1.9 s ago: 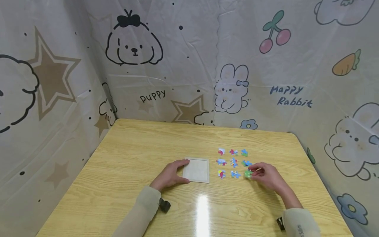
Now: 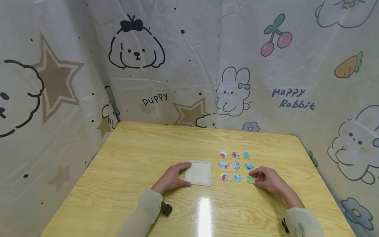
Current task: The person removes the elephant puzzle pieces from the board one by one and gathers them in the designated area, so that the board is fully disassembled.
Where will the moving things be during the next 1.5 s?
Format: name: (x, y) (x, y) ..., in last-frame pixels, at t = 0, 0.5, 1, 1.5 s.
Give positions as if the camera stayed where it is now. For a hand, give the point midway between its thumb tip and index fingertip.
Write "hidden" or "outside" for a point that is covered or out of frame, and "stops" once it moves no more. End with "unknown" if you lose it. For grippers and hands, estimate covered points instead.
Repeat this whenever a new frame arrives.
right hand: (250, 178) (250, 178) (250, 175) (258, 162)

